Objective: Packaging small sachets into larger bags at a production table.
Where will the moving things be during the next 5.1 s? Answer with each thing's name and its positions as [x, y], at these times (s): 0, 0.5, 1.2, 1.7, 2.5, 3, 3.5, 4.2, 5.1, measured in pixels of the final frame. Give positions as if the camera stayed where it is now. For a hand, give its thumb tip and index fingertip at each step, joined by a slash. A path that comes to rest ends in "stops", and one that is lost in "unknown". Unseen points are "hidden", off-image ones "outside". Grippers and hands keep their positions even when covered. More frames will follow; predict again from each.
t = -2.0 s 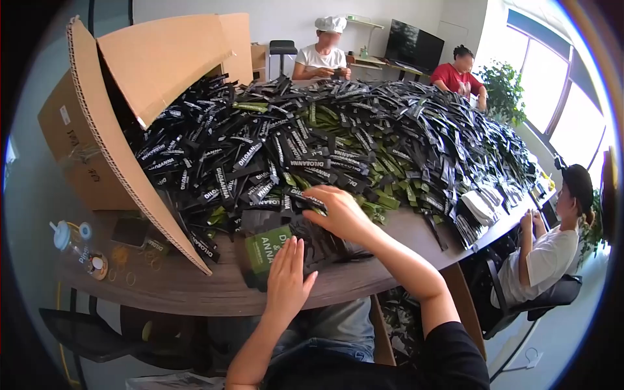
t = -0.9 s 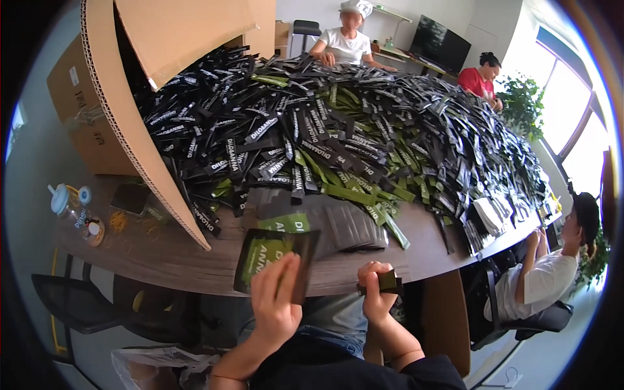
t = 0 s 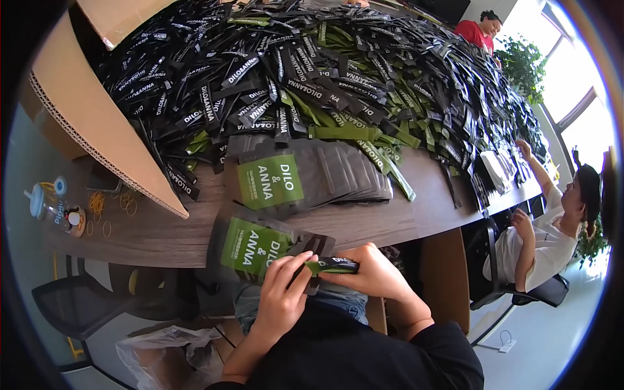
black pouch with green label: [268, 250] [284, 272] [291, 278] [317, 283] [314, 276] [313, 294] [315, 309] [331, 285] hidden
bunch of black and green sachets: [333, 265] [321, 316] [310, 303] [357, 262] [359, 248] [354, 255] hidden hidden hidden
black pouch with green label: [278, 179] [278, 179] [278, 179] [278, 179] [278, 179] [278, 179] [278, 179] [278, 179] [267, 187]
left hand: [306, 283]/[312, 258] [303, 296]/[294, 298] [308, 290]/[294, 278] [339, 300]/[313, 252] [335, 286]/[296, 234] [305, 281]/[301, 262] [314, 290]/[312, 284] [328, 273]/[321, 270] [308, 210]/[304, 183]
right hand: [327, 272]/[334, 268] [311, 309]/[315, 299] [324, 297]/[302, 263] [321, 276]/[332, 271] [362, 237]/[341, 241] [335, 264]/[328, 244] [342, 298]/[342, 303] [337, 277]/[331, 267] [342, 137]/[333, 126]

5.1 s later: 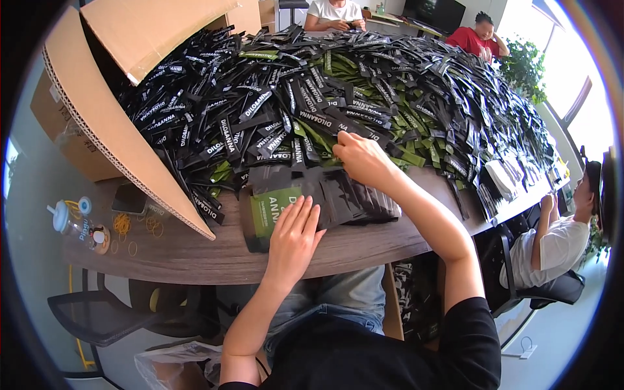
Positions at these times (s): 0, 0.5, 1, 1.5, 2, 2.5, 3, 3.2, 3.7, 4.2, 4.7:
black pouch with green label: [283, 213] [275, 212] [308, 243] [316, 293] [314, 292] [332, 293] [333, 286] [333, 284] [337, 307] [346, 301] hidden
bunch of black and green sachets: hidden [350, 143] [374, 270] [367, 294] [330, 305] [369, 272] [382, 261] [378, 262] hidden hidden hidden
left hand: [321, 232]/[317, 207] [315, 222]/[309, 202] [299, 290]/[293, 260] [343, 311]/[326, 291] [335, 302]/[318, 287] [354, 308]/[322, 261] [360, 298]/[320, 250] [340, 290]/[306, 248] [325, 300]/[323, 292] [343, 295]/[337, 293] [348, 231]/[336, 204]
right hand: [349, 163]/[340, 153] [331, 135]/[326, 125] [356, 254]/[360, 259] [341, 301]/[364, 297] [335, 299]/[322, 278] [335, 288]/[350, 281] [378, 248]/[359, 252] [351, 271]/[344, 262] [348, 298]/[333, 291] [356, 298]/[351, 285] [390, 190]/[385, 179]

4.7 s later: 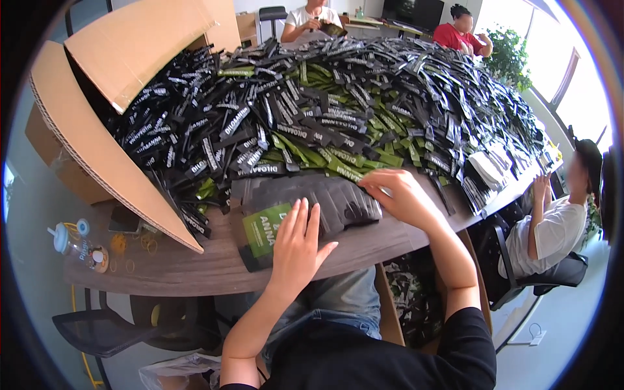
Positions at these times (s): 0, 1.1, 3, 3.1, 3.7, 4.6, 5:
black pouch with green label: [278, 226] [250, 213] [313, 298] [313, 299] [308, 298] [327, 296] [330, 299]
bunch of black and green sachets: hidden [289, 127] [335, 290] [333, 293] [332, 289] [372, 266] [363, 276]
left hand: [331, 236]/[317, 211] [297, 222]/[290, 204] [306, 299]/[309, 289] [309, 299]/[309, 287] [318, 304]/[310, 295] [348, 304]/[330, 278] [345, 304]/[329, 287]
right hand: [369, 193]/[364, 183] [285, 138]/[290, 128] [323, 308]/[324, 296] [324, 308]/[320, 292] [335, 294]/[324, 277] [349, 265]/[356, 263] [337, 283]/[326, 278]

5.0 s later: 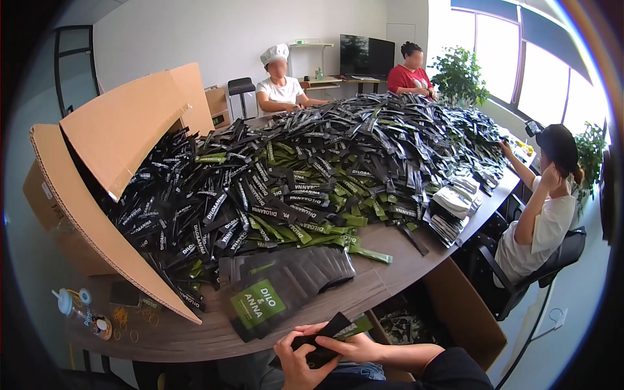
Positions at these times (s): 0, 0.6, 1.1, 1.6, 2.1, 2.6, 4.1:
black pouch with green label: [314, 351] [314, 358] [314, 381] [314, 371] hidden hidden hidden
black pouch with green label: [264, 299] [264, 299] [264, 299] [264, 299] [264, 299] [251, 287] [265, 356]
bunch of black and green sachets: hidden hidden hidden hidden hidden [407, 236] [350, 335]
left hand: [336, 355]/[315, 342] [300, 361]/[297, 359] [316, 373]/[313, 367] [306, 351]/[295, 346] [300, 323]/[294, 321] [265, 307]/[272, 289] [281, 374]/[276, 358]
right hand: [322, 338]/[311, 335] [323, 338]/[317, 323] [328, 373]/[333, 371] [317, 357]/[313, 353] [380, 294]/[385, 278] [395, 240]/[398, 232] [327, 338]/[337, 345]

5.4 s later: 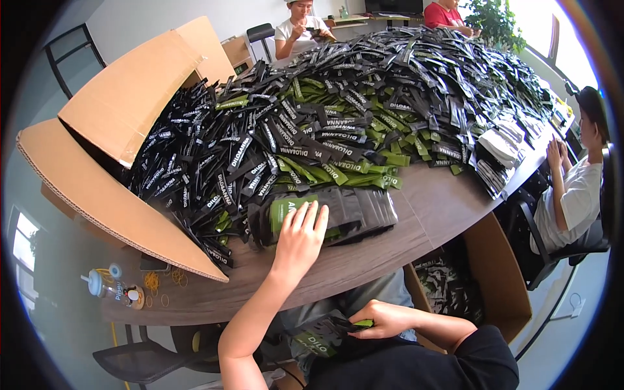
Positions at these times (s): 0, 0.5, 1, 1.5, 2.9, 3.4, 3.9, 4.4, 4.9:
black pouch with green label: [320, 336] [334, 315] [328, 314] [318, 322] [339, 306] [342, 318] [347, 313] [343, 330] [349, 316]
bunch of black and green sachets: [362, 324] [368, 306] [356, 310] [341, 322] [365, 274] [383, 279] [355, 293] hidden hidden
left hand: [312, 228]/[321, 206] [316, 291]/[306, 284] [330, 316]/[331, 312] [345, 323]/[333, 318] [372, 314]/[335, 292] [330, 309]/[328, 301] [331, 306]/[332, 301] [348, 316]/[340, 313] [350, 304]/[344, 303]
right hand: [353, 336]/[361, 329] [352, 319]/[366, 315] [338, 323]/[349, 320] [350, 318]/[335, 303] [360, 278]/[350, 277] [363, 284]/[365, 284] [365, 286]/[356, 275] [357, 314]/[363, 313] [366, 305]/[361, 293]

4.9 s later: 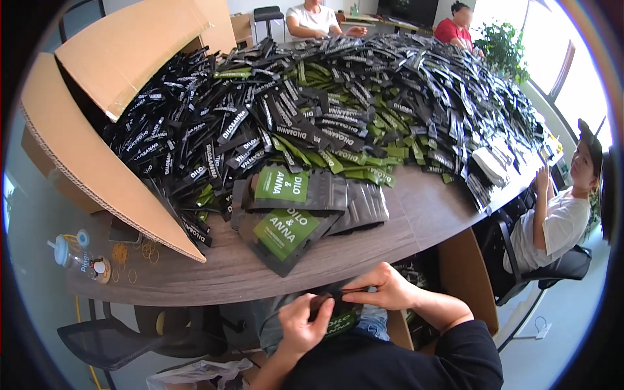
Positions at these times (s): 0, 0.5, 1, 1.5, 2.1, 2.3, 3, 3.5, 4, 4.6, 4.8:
black pouch with green label: [293, 188] [293, 188] [285, 194] [276, 197] [281, 193] [282, 191] [277, 185] [260, 181] [314, 285] [314, 305] [303, 304]
bunch of black and green sachets: hidden hidden hidden [322, 122] [359, 147] [411, 151] [416, 169] [420, 194] [385, 258] [327, 306] [317, 303]
left hand: [333, 299]/[327, 297] [309, 246]/[309, 210] [318, 221]/[312, 197] [306, 207]/[304, 198] [302, 215]/[302, 194] [305, 206]/[302, 193] [284, 201]/[280, 174] [263, 209]/[251, 180] [337, 309]/[334, 275] [310, 309]/[302, 299] [301, 307]/[299, 294]
right hand: [349, 301]/[344, 289] [377, 213]/[366, 193] [337, 164]/[330, 156] [330, 133]/[332, 125] [372, 147]/[368, 144] [397, 153]/[396, 156] [426, 152]/[417, 145] [400, 185]/[402, 177] [369, 256]/[369, 260] [322, 319]/[322, 313] [323, 317]/[315, 295]

